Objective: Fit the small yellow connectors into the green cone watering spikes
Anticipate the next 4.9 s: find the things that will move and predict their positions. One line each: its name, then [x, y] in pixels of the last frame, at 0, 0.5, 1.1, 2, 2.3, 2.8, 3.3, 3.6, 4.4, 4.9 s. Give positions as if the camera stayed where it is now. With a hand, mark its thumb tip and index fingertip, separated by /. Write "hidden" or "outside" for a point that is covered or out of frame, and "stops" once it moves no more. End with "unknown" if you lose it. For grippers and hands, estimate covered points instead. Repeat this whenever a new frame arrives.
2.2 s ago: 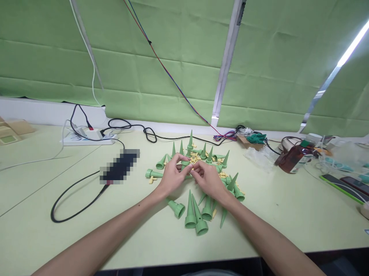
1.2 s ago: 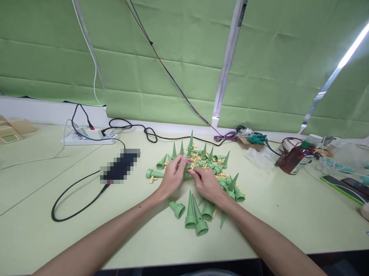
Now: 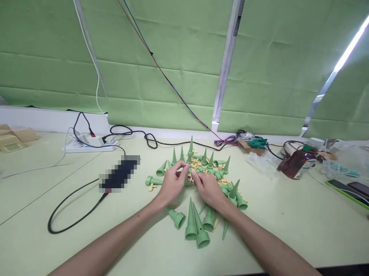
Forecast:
green cone watering spike: [186, 182] [183, 184] [182, 187] [185, 190] [187, 178] [189, 170] [194, 174] [194, 171] [194, 169] [194, 177]
small yellow connector: [190, 178] [188, 176] [188, 178] [192, 178] [193, 175] [195, 167] hidden hidden hidden [197, 171]
left hand: [191, 166]/[191, 170] [188, 164]/[190, 167] [190, 168]/[193, 169] [190, 171]/[195, 172] [191, 171]/[194, 165] [186, 162]/[189, 183] [193, 168]/[194, 179] [197, 175]/[196, 176] [192, 173]/[194, 165] [196, 169]/[196, 178]
right hand: [192, 173]/[194, 187] [193, 179]/[189, 177] [195, 179]/[190, 183] [190, 172]/[196, 183] [192, 169]/[197, 180] [197, 167]/[196, 175] [199, 166]/[199, 173] [199, 165]/[202, 175] stops

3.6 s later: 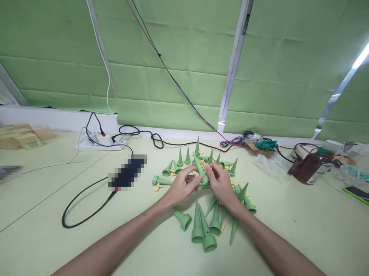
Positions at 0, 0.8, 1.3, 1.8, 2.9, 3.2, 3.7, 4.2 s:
green cone watering spike: [201, 172] [201, 170] [201, 178] [199, 175] [197, 179] [198, 173] stops
left hand: [204, 176]/[203, 177] [199, 174]/[201, 166] [203, 170]/[203, 179] [203, 178]/[204, 171] [202, 169]/[198, 178] [203, 171]/[193, 180] [203, 176]/[204, 173] [200, 167]/[200, 186]
right hand: [206, 166]/[209, 177] [207, 166]/[209, 179] [207, 167]/[207, 178] [206, 167]/[210, 183] [202, 172]/[206, 184] [204, 171]/[208, 185] [206, 167]/[210, 182] [207, 167]/[208, 180]

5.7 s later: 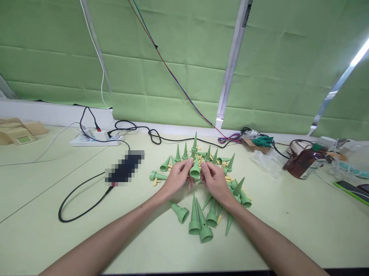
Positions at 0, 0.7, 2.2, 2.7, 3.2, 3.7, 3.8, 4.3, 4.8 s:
green cone watering spike: [195, 170] [197, 167] [202, 177] [198, 172] [199, 169] [198, 169] [197, 169] [198, 165] [199, 169]
left hand: [196, 161]/[196, 170] [200, 169]/[198, 170] [205, 174]/[199, 175] [205, 178]/[203, 171] [205, 176]/[201, 165] [198, 162]/[200, 170] [198, 163]/[200, 172] [203, 174]/[198, 167] [200, 175]/[202, 169]

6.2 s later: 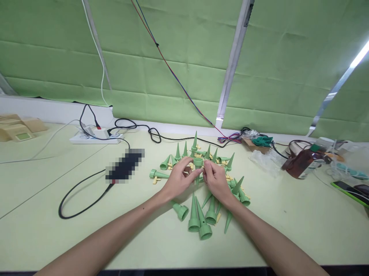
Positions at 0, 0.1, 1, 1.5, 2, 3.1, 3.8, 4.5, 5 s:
green cone watering spike: [198, 163] [199, 164] [197, 171] [198, 171] [199, 168] [198, 163] [201, 170] [199, 166] [200, 168]
left hand: [201, 169]/[197, 165] [201, 170]/[199, 163] [192, 173]/[194, 164] [199, 162]/[199, 170] [201, 169]/[199, 171] [199, 167]/[195, 161] [199, 163]/[197, 176] [200, 171]/[202, 162] [198, 173]/[201, 162]

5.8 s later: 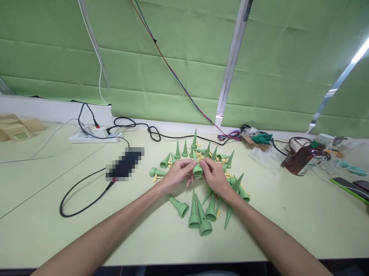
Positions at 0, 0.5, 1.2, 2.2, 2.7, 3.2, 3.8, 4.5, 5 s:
green cone watering spike: [198, 169] [197, 164] [198, 167] [193, 170] [193, 168] [193, 169] [193, 169] [192, 164] [191, 164]
small yellow connector: hidden hidden hidden [196, 165] [197, 169] [196, 174] [196, 174] [195, 174] [193, 174]
left hand: [199, 162]/[199, 171] [200, 165]/[195, 172] [200, 170]/[204, 167] [195, 158]/[200, 165] [196, 159]/[198, 170] [197, 161]/[197, 173] [197, 161]/[199, 171] [196, 162]/[192, 168] [194, 163]/[190, 169]
right hand: [201, 162]/[205, 172] [201, 161]/[206, 173] [204, 157]/[207, 178] [197, 166]/[204, 177] [195, 170]/[203, 178] [195, 173]/[202, 180] [194, 174]/[202, 180] [193, 173]/[193, 173] [193, 173]/[191, 175]

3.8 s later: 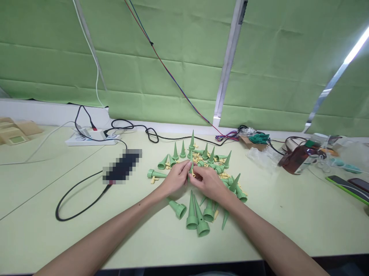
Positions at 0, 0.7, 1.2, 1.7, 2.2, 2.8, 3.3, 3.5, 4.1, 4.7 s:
left hand: [194, 162]/[196, 172] [193, 163]/[189, 170] [192, 164]/[188, 170] [192, 164]/[186, 172] [190, 161]/[188, 170] [189, 155]/[186, 165] [198, 172]/[193, 178] [198, 171]/[191, 177] [182, 164]/[185, 163] [188, 164]/[187, 172]
right hand: [191, 175]/[200, 181] [191, 174]/[191, 175] [190, 174]/[189, 176] [190, 175]/[189, 179] [189, 175]/[190, 180] [189, 170]/[196, 177] [202, 159]/[201, 165] [202, 161]/[200, 165] [201, 162]/[199, 168] [199, 163]/[196, 169]

